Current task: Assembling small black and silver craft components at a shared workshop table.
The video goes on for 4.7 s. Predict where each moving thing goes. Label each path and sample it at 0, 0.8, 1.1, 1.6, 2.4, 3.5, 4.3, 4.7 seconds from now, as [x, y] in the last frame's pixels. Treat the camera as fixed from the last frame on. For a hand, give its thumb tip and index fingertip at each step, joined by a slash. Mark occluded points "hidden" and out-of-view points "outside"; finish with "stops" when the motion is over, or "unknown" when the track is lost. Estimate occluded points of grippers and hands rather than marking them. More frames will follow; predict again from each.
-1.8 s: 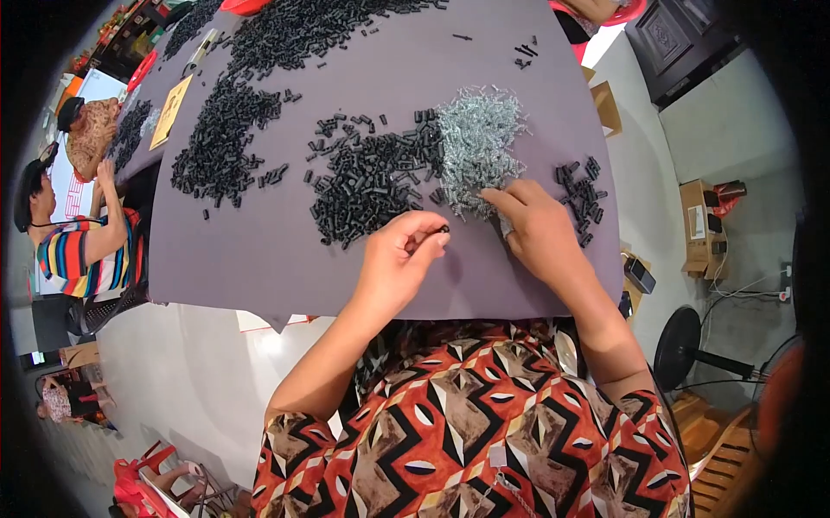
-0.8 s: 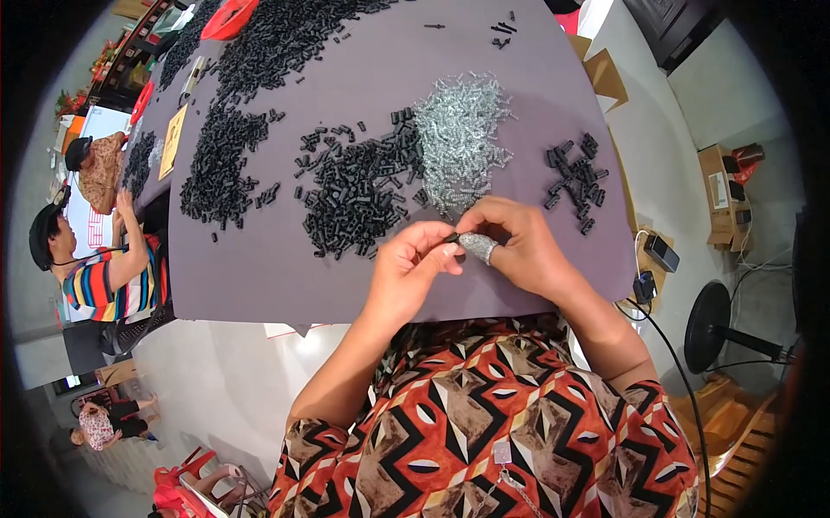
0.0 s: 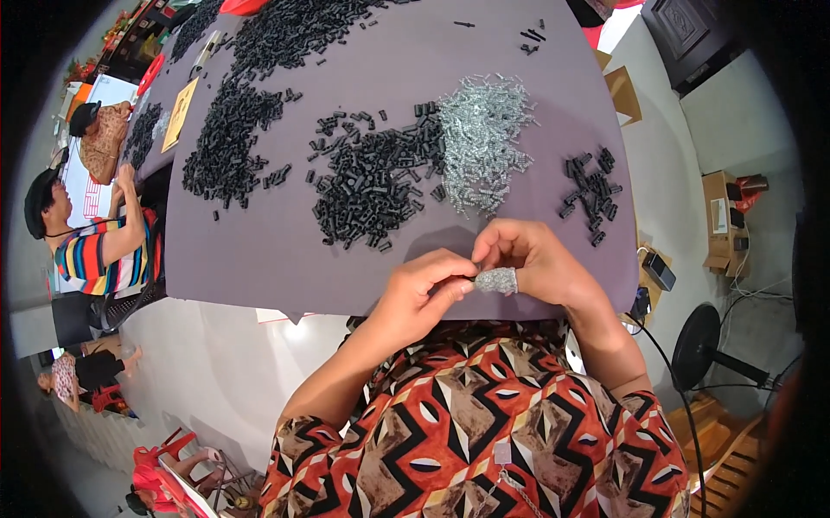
small black plastic tube: [469, 277] [415, 241] [422, 241] [432, 242] [453, 268] hidden [472, 239] [473, 243]
left hand: [465, 286]/[471, 275] [407, 246]/[417, 239] unknown
right hand: [485, 286]/[478, 261] [445, 217]/[428, 203] [435, 209]/[430, 199] [454, 247]/[444, 233] [496, 270]/[466, 257] [468, 258]/[480, 245] [461, 261]/[474, 230] [460, 267]/[482, 245]

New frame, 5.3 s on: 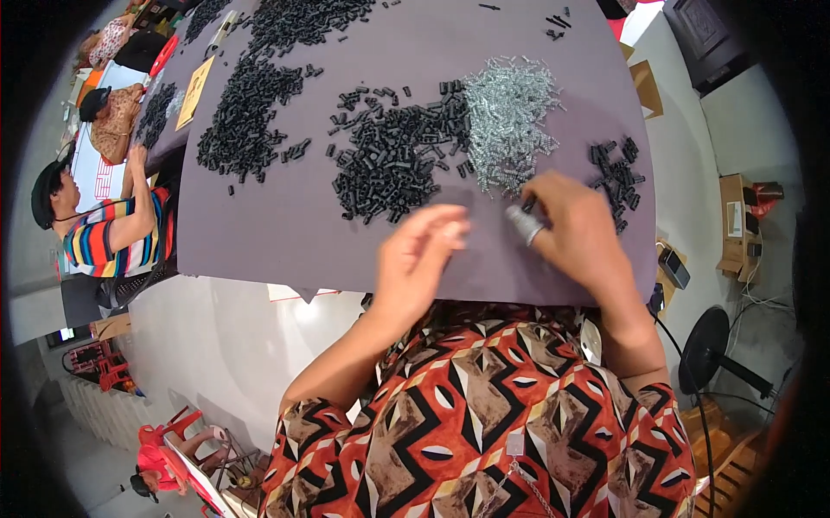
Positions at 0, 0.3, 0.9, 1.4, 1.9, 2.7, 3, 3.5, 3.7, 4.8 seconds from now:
small black plastic tube: [528, 205] [593, 194] hidden hidden hidden hidden hidden hidden hidden hidden
small black plastic tube: hidden hidden hidden hidden hidden [471, 209] [469, 214] [491, 231] [503, 239] hidden
left hand: [452, 227]/[460, 214] [399, 224]/[397, 216] [422, 220]/[419, 215] [421, 175]/[417, 165] [435, 177]/[437, 169] [463, 215]/[469, 208] [460, 218]/[469, 208] [480, 234]/[489, 227] [493, 241]/[501, 233] [471, 275]/[484, 270]
right hand: [524, 218]/[532, 202] [589, 203]/[594, 188] [533, 210]/[533, 189] [523, 214]/[519, 199] [534, 208]/[528, 189] [543, 232]/[526, 205] [540, 232]/[534, 214] [526, 249]/[524, 229] [519, 255]/[518, 236] [492, 281]/[494, 263]

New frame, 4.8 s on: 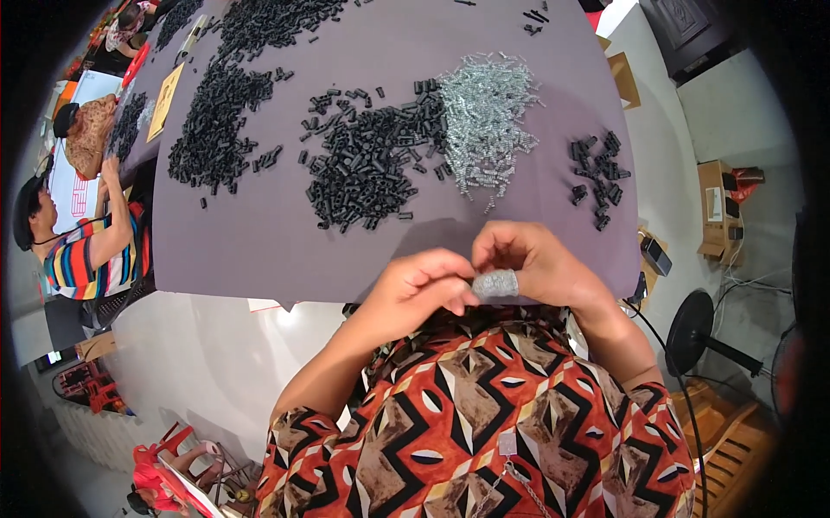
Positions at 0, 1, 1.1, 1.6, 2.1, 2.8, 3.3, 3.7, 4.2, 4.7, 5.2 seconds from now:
small black plastic tube: hidden [442, 232] [445, 231] [461, 229] [463, 232] [469, 243] [466, 234] [468, 240] [471, 239] [474, 238] [475, 245]
left hand: [456, 279]/[468, 273] [433, 237]/[441, 229] [436, 236]/[444, 229] [455, 233]/[460, 226] [456, 239]/[464, 228] [458, 242]/[465, 245] [459, 241]/[467, 236] [463, 248]/[464, 235] [467, 248]/[478, 249] [460, 238]/[473, 241] [462, 243]/[475, 244]
right hand: [478, 285]/[478, 266] [476, 247]/[463, 221] [480, 247]/[467, 223] [476, 244]/[473, 227] [482, 241]/[474, 224] [502, 248]/[482, 237] [484, 241]/[473, 222] [489, 234]/[490, 228] [485, 250]/[489, 236] [501, 232]/[498, 213] [493, 247]/[485, 226]

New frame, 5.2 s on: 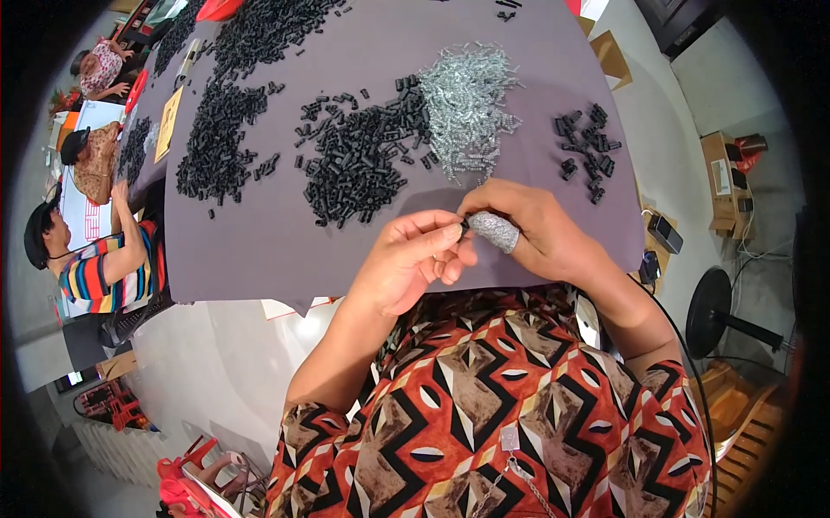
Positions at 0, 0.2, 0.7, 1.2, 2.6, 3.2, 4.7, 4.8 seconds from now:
small black plastic tube: [463, 227] [462, 225] [461, 221] [460, 216] [472, 268] [465, 270] [546, 154] [546, 154]
left hand: [449, 226]/[465, 226] [455, 233]/[467, 230] [458, 235]/[465, 226] [448, 225]/[459, 217] [452, 269]/[478, 263] [449, 261]/[468, 253] [410, 176]/[409, 167] [410, 164]/[404, 152]
right hand: [480, 227]/[470, 207] [489, 231]/[469, 212] [482, 239]/[480, 226] [475, 242]/[466, 201] [458, 285]/[446, 245] [468, 277]/[445, 253] [502, 209]/[480, 187] [496, 217]/[481, 198]

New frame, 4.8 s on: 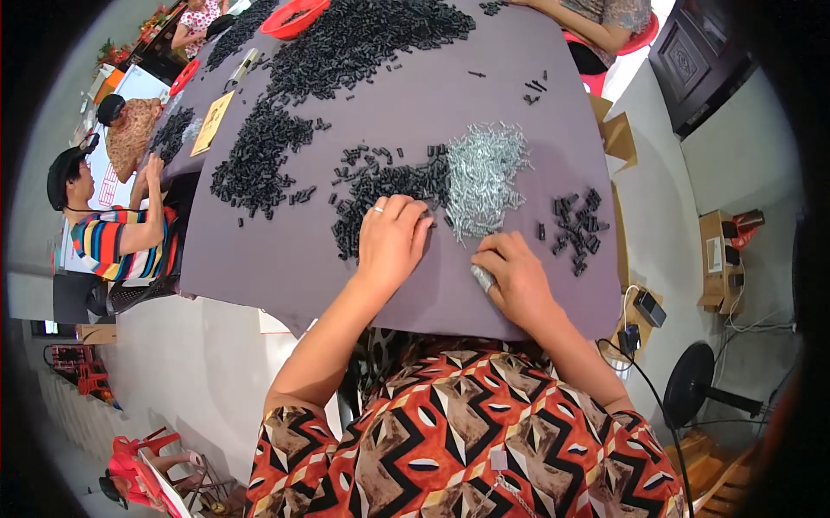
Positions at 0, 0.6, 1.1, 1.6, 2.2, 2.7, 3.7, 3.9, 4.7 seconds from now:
small black plastic tube: hidden hidden hidden hidden hidden hidden [453, 267] [441, 270] [457, 285]
left hand: [426, 221]/[423, 210] [436, 197]/[435, 190] [448, 238]/[452, 227] [459, 276]/[464, 264] [446, 269]/[448, 255] [448, 273]/[447, 262] [448, 272]/[455, 265] [435, 275]/[442, 266] [450, 289]/[458, 281]
right hand: [490, 277]/[480, 260] [493, 277]/[485, 262] [498, 273]/[494, 261] [518, 269]/[509, 253] [513, 287]/[497, 264] [515, 291]/[499, 272] [512, 271]/[502, 248] [524, 254]/[523, 239] [488, 284]/[486, 274]

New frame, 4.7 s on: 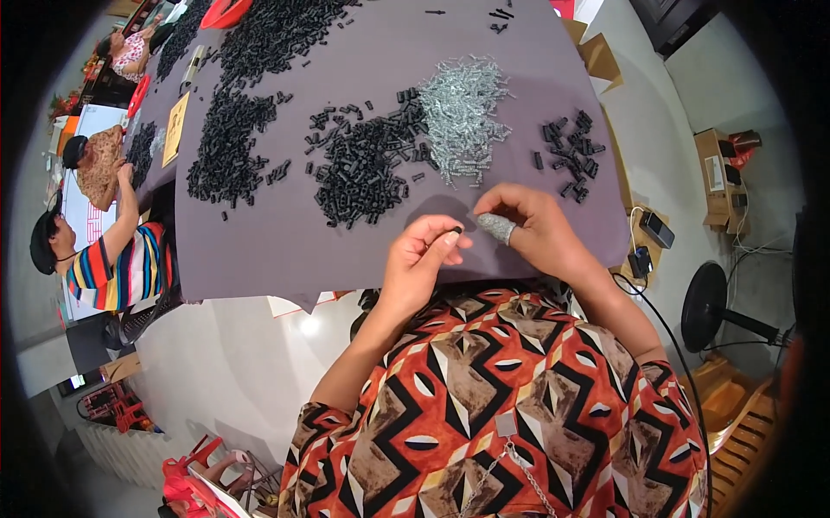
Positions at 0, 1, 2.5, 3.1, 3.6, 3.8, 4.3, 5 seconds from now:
small black plastic tube: [456, 231] [461, 234] [459, 238] [417, 218] [437, 221] [459, 221] [461, 225] [460, 228]
left hand: [451, 236]/[458, 226] [448, 233]/[455, 221] [444, 232]/[456, 234] [406, 223]/[421, 221] [424, 224]/[434, 220] [446, 225]/[456, 221] [449, 228]/[459, 226] [453, 234]/[460, 229]
right hand: [489, 225]/[485, 214] [480, 247]/[469, 233] [472, 243]/[469, 233] [430, 184]/[409, 169] [458, 211]/[451, 201] [473, 224]/[462, 214] [476, 226]/[467, 217] [477, 233]/[469, 222]

